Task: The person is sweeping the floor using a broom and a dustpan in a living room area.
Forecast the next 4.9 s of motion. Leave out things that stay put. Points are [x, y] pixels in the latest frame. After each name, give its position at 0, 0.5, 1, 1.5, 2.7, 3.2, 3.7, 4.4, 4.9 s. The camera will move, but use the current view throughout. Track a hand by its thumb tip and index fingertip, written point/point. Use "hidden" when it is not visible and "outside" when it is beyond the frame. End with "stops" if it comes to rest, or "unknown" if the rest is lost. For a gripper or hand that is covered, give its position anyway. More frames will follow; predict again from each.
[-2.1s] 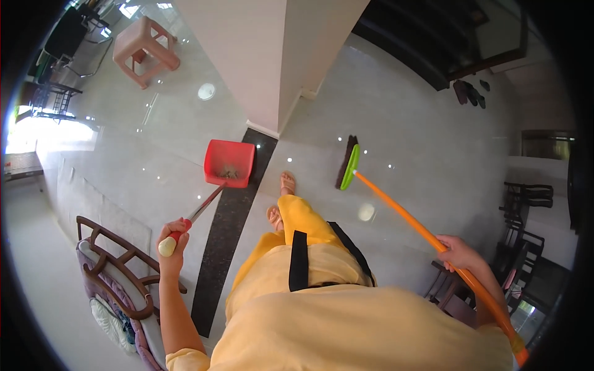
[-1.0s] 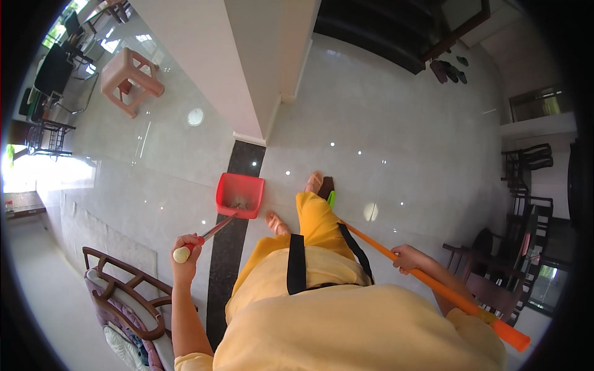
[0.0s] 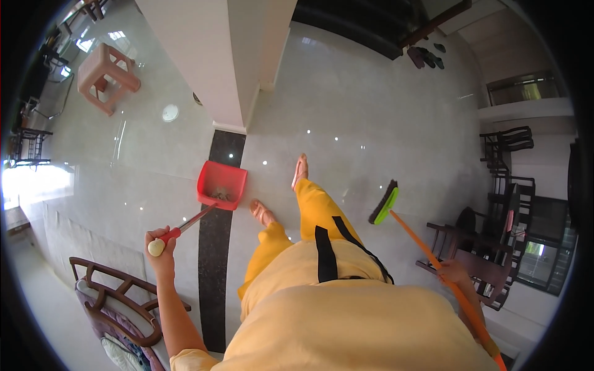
orange-handled broom with green head: [420, 243] [410, 206] [393, 171] [339, 214] [403, 216] [348, 254] [340, 247] [230, 207] [105, 176]
red long-handled dustpan: [221, 187] [230, 210] [258, 224] [245, 235] [248, 237] [243, 247] [220, 271] [158, 272] [86, 235]
left hand: [173, 240]/[165, 235] [184, 271]/[176, 265] [214, 279]/[206, 274] [209, 268]/[200, 265] [195, 285]/[188, 280] [193, 276]/[187, 271] [197, 273]/[193, 269] [138, 336]/[143, 337] [119, 339]/[123, 336]
right hand: [439, 272]/[438, 273] [439, 232]/[437, 234] [424, 204]/[416, 190] [399, 242]/[386, 228] [426, 255]/[424, 238] [395, 291]/[389, 276] [388, 278]/[382, 268] [323, 246]/[310, 220] [144, 163]/[141, 154]

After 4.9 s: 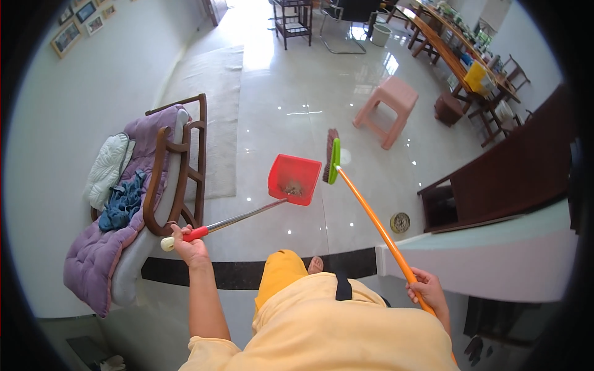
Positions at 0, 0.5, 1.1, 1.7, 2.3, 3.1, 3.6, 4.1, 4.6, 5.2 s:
orange-handled broom with green head: [376, 221] [354, 127] [387, 71] [408, 55] [422, 59] [432, 47] [433, 43] [435, 43] [431, 27] [422, 19]
red long-handled dustpan: [294, 181] [293, 101] [338, 51] [368, 25] [391, 17] [407, 2] outside [402, 4] [401, 6] [397, 8]
left hand: [171, 225]/[178, 232] [184, 131]/[191, 140] [263, 35]/[264, 41] [337, 8]/[335, 11] [379, 10]/[377, 8] outside outside [383, 1]/[384, 3] [381, 8]/[383, 10] [380, 15]/[381, 16]
right hand: [412, 285]/[409, 269] [387, 166]/[384, 159] [407, 96]/[406, 95] [415, 66]/[416, 68] [426, 62]/[428, 68] [439, 48]/[439, 52] [443, 44]/[442, 47] [446, 45]/[446, 48] [443, 33]/[442, 34] [434, 25]/[433, 26]

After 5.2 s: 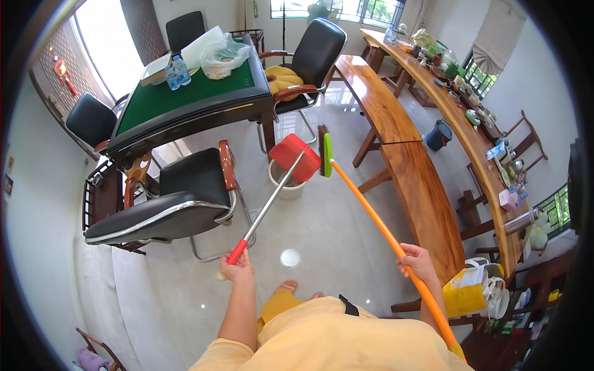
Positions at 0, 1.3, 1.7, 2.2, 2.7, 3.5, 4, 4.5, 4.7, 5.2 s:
orange-handled broom with green head: [371, 212] [381, 251] [381, 278] [353, 363] outside outside outside outside outside outside
red long-handled dustpan: [296, 158] [303, 168] [312, 182] [329, 264] [343, 347] outside [401, 357] stops
left hand: [224, 256]/[228, 254] [202, 251]/[206, 249] [238, 246]/[237, 242] [319, 274]/[323, 273] outside outside outside outside outside outside
right hand: [402, 259]/[400, 245] [400, 297]/[399, 284] [391, 322]/[391, 312] outside outside outside outside outside outside outside

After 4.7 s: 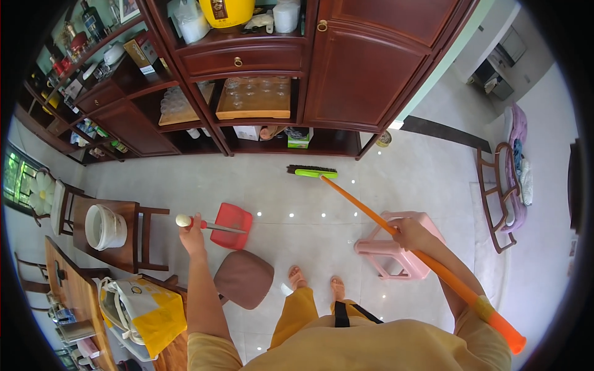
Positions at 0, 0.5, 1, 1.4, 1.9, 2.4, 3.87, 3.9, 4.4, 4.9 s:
orange-handled broom with green head: [368, 211] [375, 198] [338, 253] [320, 270] [319, 239] [328, 223] [289, 231] [287, 231] [264, 244] [270, 245]
left hand: [198, 216]/[195, 219] [377, 293]/[380, 280] outside/[333, 356] [326, 360]/[317, 356] [313, 312]/[310, 311] [321, 292]/[317, 291] [294, 294]/[290, 296] [294, 295]/[291, 296] [293, 306]/[291, 309] [300, 306]/[297, 309]
right hand: [397, 235]/[390, 226] [383, 201]/[379, 199] [330, 253]/[331, 253] [322, 274]/[323, 274] [317, 246]/[319, 246] [326, 222]/[329, 221] [292, 210]/[292, 214] [289, 210]/[289, 214] [261, 223]/[263, 226] [267, 224]/[270, 229]

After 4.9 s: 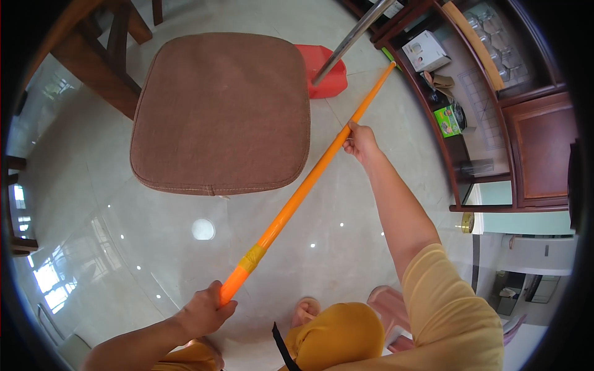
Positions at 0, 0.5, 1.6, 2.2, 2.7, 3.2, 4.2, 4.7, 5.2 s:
orange-handled broom with green head: [343, 135] [331, 142] [363, 148] [397, 188] [393, 224] [383, 225] [365, 230] [364, 185] hidden
left hand: [235, 305]/[219, 299] [171, 337]/[158, 327] [247, 280]/[236, 274] [285, 304]/[272, 298] [255, 308]/[247, 299] [193, 290]/[187, 284] unknown
right hand: [351, 121]/[344, 131] [326, 141]/[323, 146] [354, 139]/[355, 145] [390, 184]/[390, 189] [386, 218]/[385, 224] [366, 221]/[363, 227] [357, 226]/[344, 230] [357, 184]/[342, 192] [453, 239]/[417, 272]

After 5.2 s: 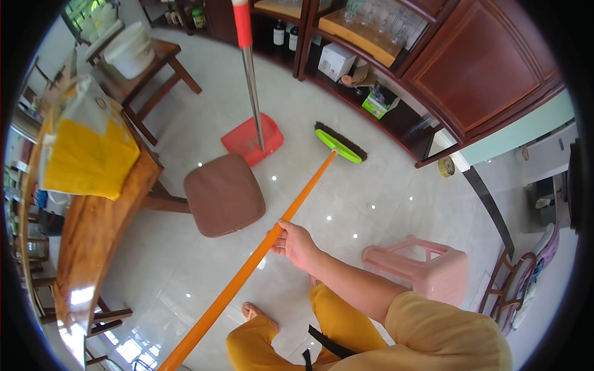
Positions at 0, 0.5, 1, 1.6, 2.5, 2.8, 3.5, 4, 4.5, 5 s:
orange-handled broom with green head: [290, 213] [405, 174] [473, 159] [366, 80] [328, 8] outside outside [222, 49] [227, 68] [231, 65]
red long-handled dustpan: [253, 140] [253, 140] [253, 140] [246, 139] [204, 138] [194, 142] stops
right hand: [278, 224]/[269, 234] [382, 145]/[383, 153] [504, 166]/[497, 174] [386, 88]/[382, 95] [383, 10]/[374, 14] outside outside/[205, 1] [232, 69]/[232, 66] [230, 79]/[231, 75] [233, 73]/[234, 71]

